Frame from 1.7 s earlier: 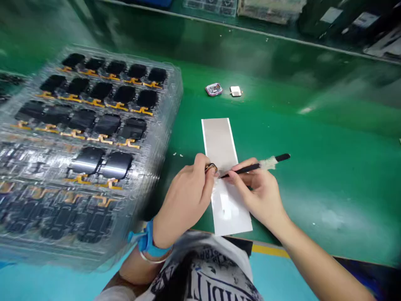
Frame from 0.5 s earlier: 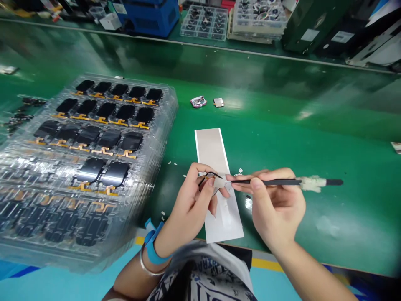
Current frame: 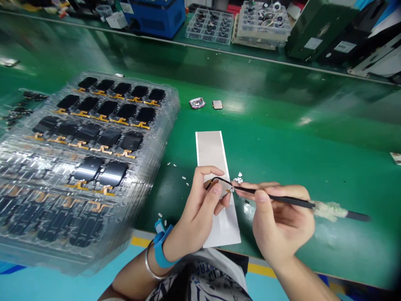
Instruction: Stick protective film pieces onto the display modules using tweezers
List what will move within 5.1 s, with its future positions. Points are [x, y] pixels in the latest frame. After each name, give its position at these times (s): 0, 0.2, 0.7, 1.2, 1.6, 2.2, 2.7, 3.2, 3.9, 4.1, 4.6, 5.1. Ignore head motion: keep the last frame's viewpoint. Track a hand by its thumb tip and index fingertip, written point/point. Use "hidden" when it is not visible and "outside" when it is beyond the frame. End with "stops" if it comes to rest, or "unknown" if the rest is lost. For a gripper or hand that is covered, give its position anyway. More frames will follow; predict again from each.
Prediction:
black tweezers with taped handle: [301, 203] [302, 206] [295, 203] [294, 202] [292, 199] [292, 200] [317, 199] [300, 219] [299, 217] [301, 218] [346, 254] [331, 250]
black display module with orange flex cable: [219, 186] [220, 186] [216, 186] [215, 186] [216, 186] [215, 187] [212, 190] [242, 212] [244, 216] [243, 217] [242, 206] [239, 203]
left hand: [218, 182]/[224, 177] [221, 181]/[228, 177] [216, 184]/[223, 178] [216, 183]/[223, 181] [216, 183]/[224, 183] [216, 183]/[223, 185] [224, 185]/[218, 190] [246, 214]/[247, 217] [244, 220]/[249, 219] [241, 220]/[248, 219] [247, 211]/[249, 211] [243, 207]/[253, 187]
right hand: [257, 191]/[268, 193] [256, 192]/[267, 195] [252, 190]/[263, 192] [252, 191]/[264, 193] [251, 189]/[262, 192] [251, 190]/[262, 192] [275, 187]/[290, 188] [266, 209]/[271, 209] [267, 205]/[271, 207] [269, 206]/[274, 207] [294, 227]/[312, 232] [275, 223]/[295, 230]

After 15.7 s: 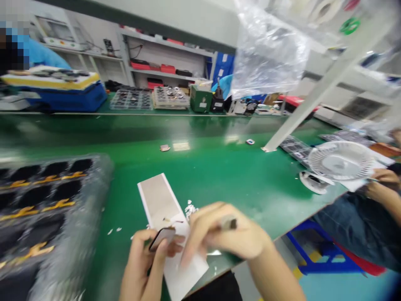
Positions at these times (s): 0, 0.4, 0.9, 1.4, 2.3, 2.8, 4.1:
black tweezers with taped handle: hidden [203, 241] [187, 252] [205, 197] [193, 233] [209, 197] [197, 222]

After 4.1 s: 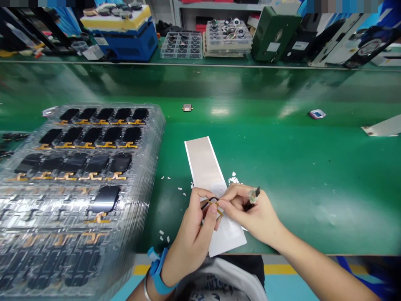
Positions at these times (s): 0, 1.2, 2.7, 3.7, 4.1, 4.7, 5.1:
black tweezers with taped handle: [250, 203] [236, 171] [272, 202] [321, 215] [298, 208] [295, 204] [305, 207]
black display module with orange flex cable: [211, 207] [201, 201] [210, 199] [216, 203] [244, 214] [245, 215] [240, 211]
left hand: [213, 205]/[214, 207] [203, 205]/[207, 196] [206, 193]/[211, 194] [219, 200]/[217, 204] [246, 217]/[247, 217] [246, 218]/[252, 216] [244, 216]/[248, 210]
right hand: [219, 201]/[221, 209] [218, 177]/[223, 176] [245, 197]/[255, 198] [277, 204]/[295, 206] [265, 203]/[270, 202] [264, 200]/[271, 201] [273, 201]/[283, 202]

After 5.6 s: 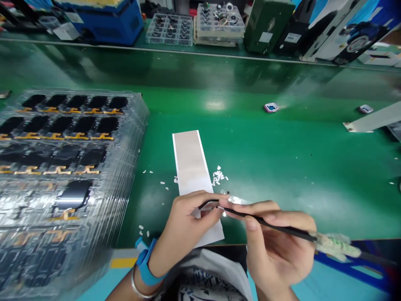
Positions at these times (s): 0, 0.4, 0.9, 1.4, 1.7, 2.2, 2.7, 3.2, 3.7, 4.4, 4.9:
black tweezers with taped handle: [300, 234] [289, 242] [281, 236] [280, 230] [280, 234] [278, 235] [279, 230] [277, 234] [231, 185] [232, 93] hidden
black display module with orange flex cable: [207, 207] [207, 200] [205, 197] [204, 196] [206, 195] [206, 195] [206, 196] [207, 196] [191, 184] [184, 89] [178, 100]
left hand: [219, 205]/[228, 197] [213, 201]/[223, 176] [211, 202]/[217, 171] [211, 201]/[217, 171] [210, 200]/[218, 171] [211, 201]/[217, 171] [210, 199]/[220, 172] [210, 198]/[220, 171] [198, 189]/[207, 168] [73, 193]/[66, 187] [56, 215]/[85, 193]
right hand: [249, 217]/[269, 222] [237, 219]/[254, 223] [234, 214]/[250, 216] [234, 210]/[250, 213] [234, 212]/[252, 215] [232, 213]/[246, 217] [237, 211]/[250, 215] [231, 211]/[243, 215] [214, 190]/[213, 194] [220, 101]/[230, 108] unknown

